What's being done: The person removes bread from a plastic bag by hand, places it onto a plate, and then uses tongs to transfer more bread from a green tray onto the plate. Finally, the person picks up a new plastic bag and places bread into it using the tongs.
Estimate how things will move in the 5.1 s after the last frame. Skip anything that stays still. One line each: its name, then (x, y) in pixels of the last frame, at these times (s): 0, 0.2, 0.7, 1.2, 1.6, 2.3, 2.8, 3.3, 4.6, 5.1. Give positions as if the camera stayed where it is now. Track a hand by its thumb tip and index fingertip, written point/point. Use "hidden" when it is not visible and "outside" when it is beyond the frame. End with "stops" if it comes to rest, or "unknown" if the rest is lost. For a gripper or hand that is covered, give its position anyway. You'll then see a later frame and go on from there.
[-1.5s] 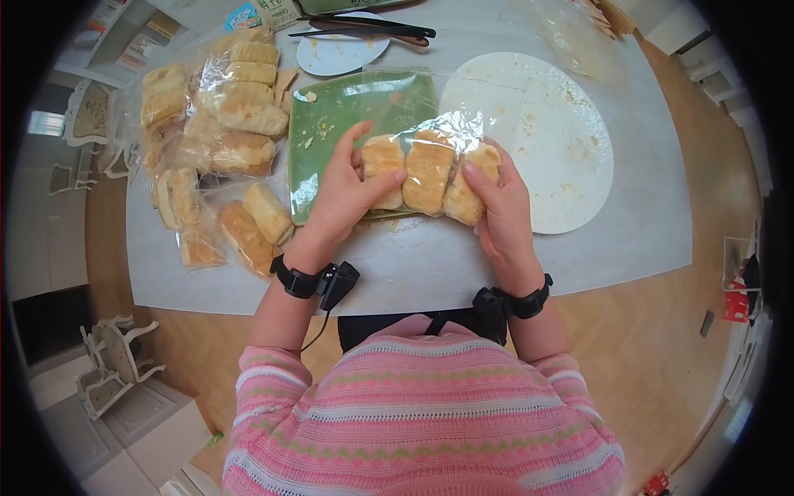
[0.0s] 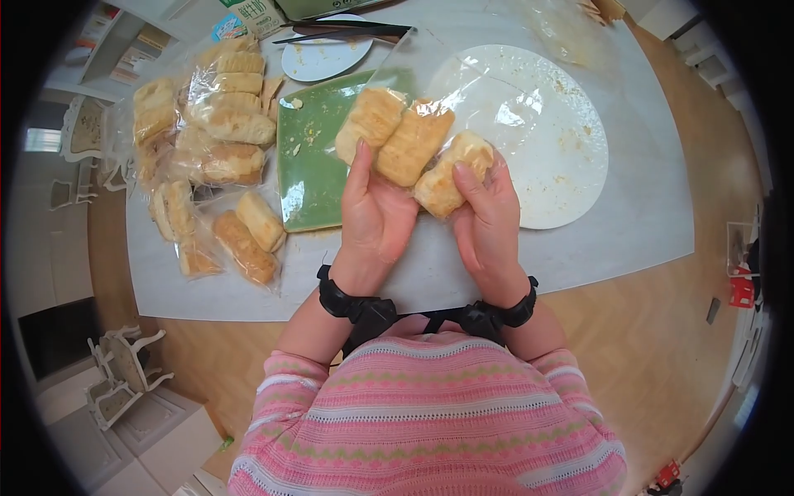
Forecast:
clear plastic bag: (440, 124) (448, 121) (469, 119) (468, 131) (463, 133) (467, 136) (477, 135) (474, 125) (471, 112) (516, 99)
small pale bread roll: (370, 124) (373, 117) (405, 93) (407, 101) (423, 96) (483, 88) (537, 79) stops
small golden bread roll: (414, 143) (418, 135) (444, 129) (442, 129) (454, 125) (495, 120) (505, 118) (541, 108) stops
small pale bread roll: (453, 174) (454, 171) (463, 170) (463, 164) (468, 166) (473, 159) (487, 153) (487, 148) (498, 144) (530, 143)
left hand: (363, 141)/(393, 116) (369, 132)/(396, 112) (411, 104)/(425, 94) (419, 112)/(428, 102) (431, 120)/(427, 105) (436, 125)/(435, 112) (463, 114)/(471, 105) (469, 95)/(473, 86) (466, 151)/(460, 146) (510, 151)/(505, 147)
right hand: (464, 164)/(471, 135) (463, 167)/(476, 137) (478, 174)/(484, 145) (479, 179)/(482, 147) (489, 185)/(496, 159) (493, 192)/(502, 161) (501, 190)/(508, 166) (521, 187)/(527, 163) (512, 193)/(512, 167) (532, 193)/(531, 169)

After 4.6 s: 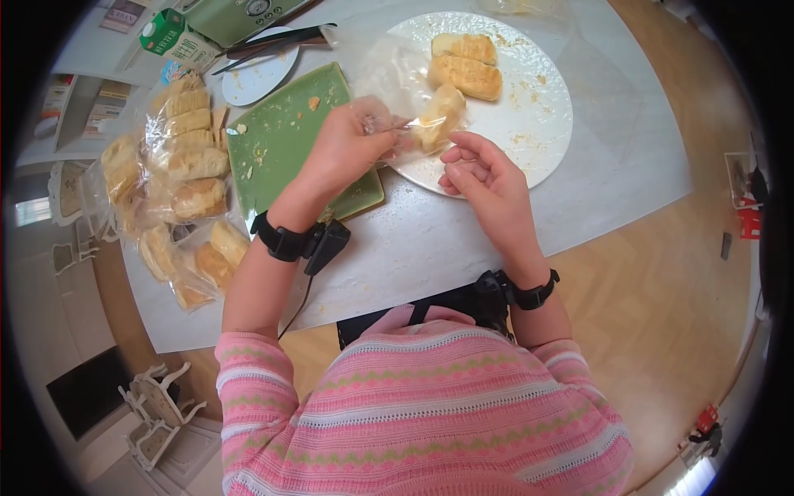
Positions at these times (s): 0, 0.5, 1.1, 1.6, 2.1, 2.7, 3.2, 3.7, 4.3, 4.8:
clear plastic bag: (395, 93) (438, 65) (338, 62) (308, 69) (357, 107) (386, 105) (577, 57) (568, 69) (559, 79) (559, 79)
small pale bread roll: (439, 118) (473, 108) (448, 98) stops
left hand: (396, 136)/(388, 132) (441, 124)/(435, 121) (347, 87)/(328, 95) (320, 95)/(312, 88) (338, 149)/(339, 109) (296, 146)/(303, 125) (303, 162)/(310, 140) (316, 184)/(326, 164) (320, 200)/(330, 181) unknown
right hand: (452, 169)/(452, 140) (475, 163)/(473, 137) (467, 162)/(463, 143) (459, 163)/(454, 136) (451, 135)/(436, 126) (464, 140)/(451, 142) (638, 116)/(635, 116) (623, 125)/(617, 121) (624, 135)/(622, 132) (591, 108)/(581, 87)

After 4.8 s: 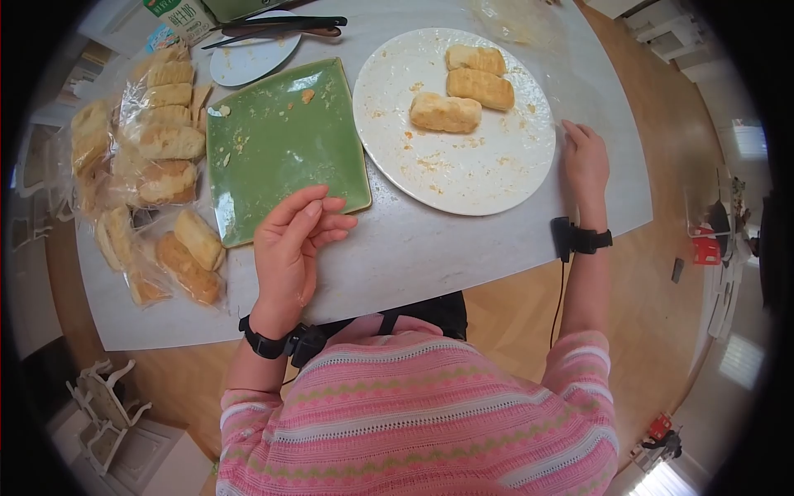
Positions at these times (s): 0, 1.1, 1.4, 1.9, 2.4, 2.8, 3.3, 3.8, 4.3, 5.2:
clear plastic bag: (187, 255) (187, 255) (187, 255) (187, 255) (178, 261) (149, 257) (242, 232) (396, 202) (488, 159) (492, 153)
long browned bread roll: (187, 268) (187, 268) (187, 268) (187, 268) (170, 275) (154, 267) (240, 263) (396, 216) (491, 155) (512, 122)
flat pale bread roll: (198, 239) (198, 239) (198, 239) (198, 239) (190, 244) (175, 238) (311, 240) (455, 214) (514, 188) (510, 164)
right hand: (573, 141)/(568, 121) (557, 138)/(556, 116) (413, 193)/(403, 165) (332, 233)/(319, 212) (334, 246)/(324, 226) (328, 252)/(316, 231) (294, 282)/(293, 189) (461, 210)/(448, 171) (545, 188)/(532, 165) (537, 194)/(555, 170)

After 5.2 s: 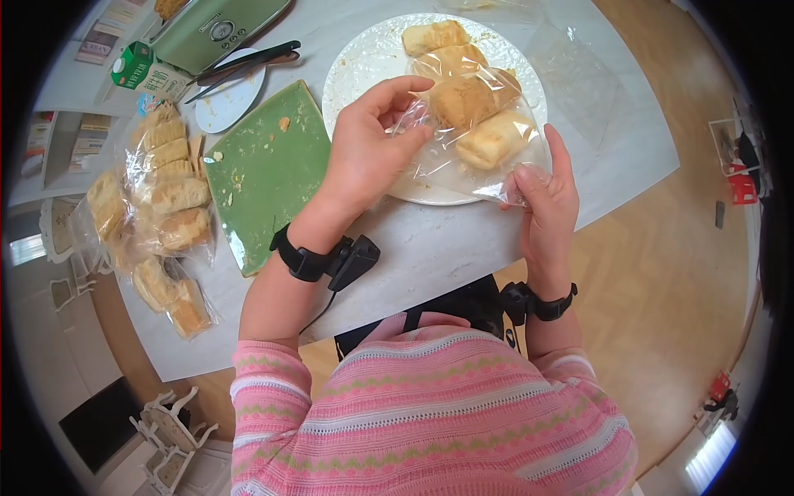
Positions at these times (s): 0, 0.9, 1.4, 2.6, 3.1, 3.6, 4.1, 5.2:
clear plastic bag: (469, 134) (500, 145) (511, 126) (520, 169) (514, 169) (531, 163) (460, 221) (346, 271)
long browned bread roll: (473, 97) (484, 98) (483, 73) (471, 87) stops
flat pale bread roll: (495, 139) (506, 135) (512, 109) (500, 124) (500, 122) (508, 116) (501, 120) (501, 120)
left hand: (427, 130)/(425, 84) (459, 147)/(461, 120) (476, 124)/(479, 101) (463, 164)/(466, 141) (474, 175)/(476, 151) (487, 157)/(492, 131) (402, 211)/(375, 140) (292, 233)/(287, 206)
right hand: (520, 169)/(543, 134) (529, 168)/(538, 138) (540, 138)/(547, 110) (563, 162)/(558, 123) (557, 155)/(555, 116) (574, 139)/(570, 98) (574, 221)/(552, 176) (459, 210)/(452, 191)

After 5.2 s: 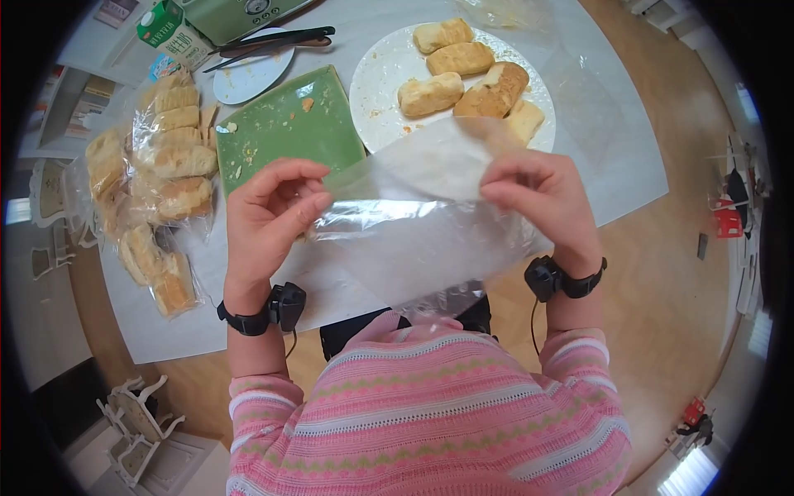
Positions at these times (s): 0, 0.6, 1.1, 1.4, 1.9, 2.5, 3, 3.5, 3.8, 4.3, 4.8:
clear plastic bag: (416, 217) (589, 102) (581, 71) (584, 93) stops
clear plastic bag: (171, 182) (171, 182) (171, 182) (171, 182) (171, 182) (173, 201) (201, 201) (339, 216) (391, 184) (410, 171) (422, 177)
brown and white bread roll: (181, 198) (181, 198) (181, 198) (181, 198) (181, 198) (182, 205) (214, 248) (325, 242) (369, 195) (399, 150) (409, 142)
long pale filled bread roll: (182, 161) (182, 161) (182, 161) (182, 161) (182, 161) (178, 170) (235, 189) (393, 220) (438, 191) (451, 185) (471, 160)
left hand: (322, 199)/(321, 171) (325, 191)/(327, 178) (333, 202)/(335, 189) (315, 217)/(317, 202) (165, 224)/(138, 218) (142, 175)/(144, 171) (189, 230)/(172, 221) (367, 180)/(360, 162) (411, 133)/(416, 117) (359, 148)/(334, 127) (370, 162)/(370, 129)
right hand: (490, 195)/(482, 179) (613, 123)/(614, 125) (562, 106)/(564, 80) (570, 104)/(566, 82) (486, 142)/(481, 103) (385, 195)/(368, 158) (292, 246)/(291, 141) (376, 223)/(378, 162) (436, 188)/(433, 155) (470, 172)/(447, 152) (486, 203)/(462, 182)

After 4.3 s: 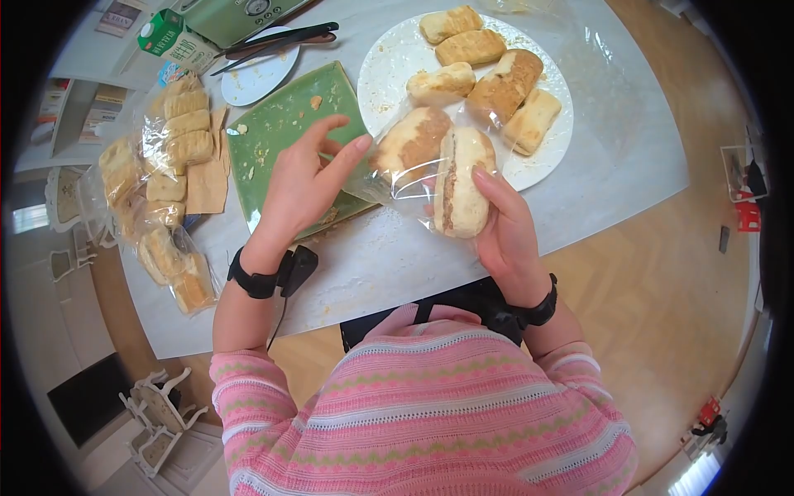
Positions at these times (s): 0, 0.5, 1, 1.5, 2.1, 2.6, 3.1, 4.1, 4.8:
clear plastic bag: (422, 167) (433, 174) (435, 196) (428, 199) (429, 179) (427, 192) (397, 247) (382, 153) (414, 176)
brown and white bread roll: (409, 146) (417, 139) (427, 161) (428, 161) (430, 141) stops
long pale filled bread roll: (464, 181) (483, 155) (479, 163) (479, 164) (480, 147) (477, 148) stops
left hand: (365, 147)/(341, 126) (374, 163)/(374, 127) (370, 190)/(370, 153) (366, 208)/(369, 174) (371, 189)/(371, 161) (360, 201)/(362, 167) (313, 275)/(310, 235) (320, 222)/(282, 186) (336, 227)/(312, 188)
right hand: (481, 169)/(458, 148) (497, 202)/(473, 179) (484, 228)/(469, 246) (466, 232)/(444, 242) (468, 196)/(445, 202) (465, 218)/(440, 229) (454, 322)/(440, 316) (441, 236)/(442, 186) (496, 186)/(488, 174)

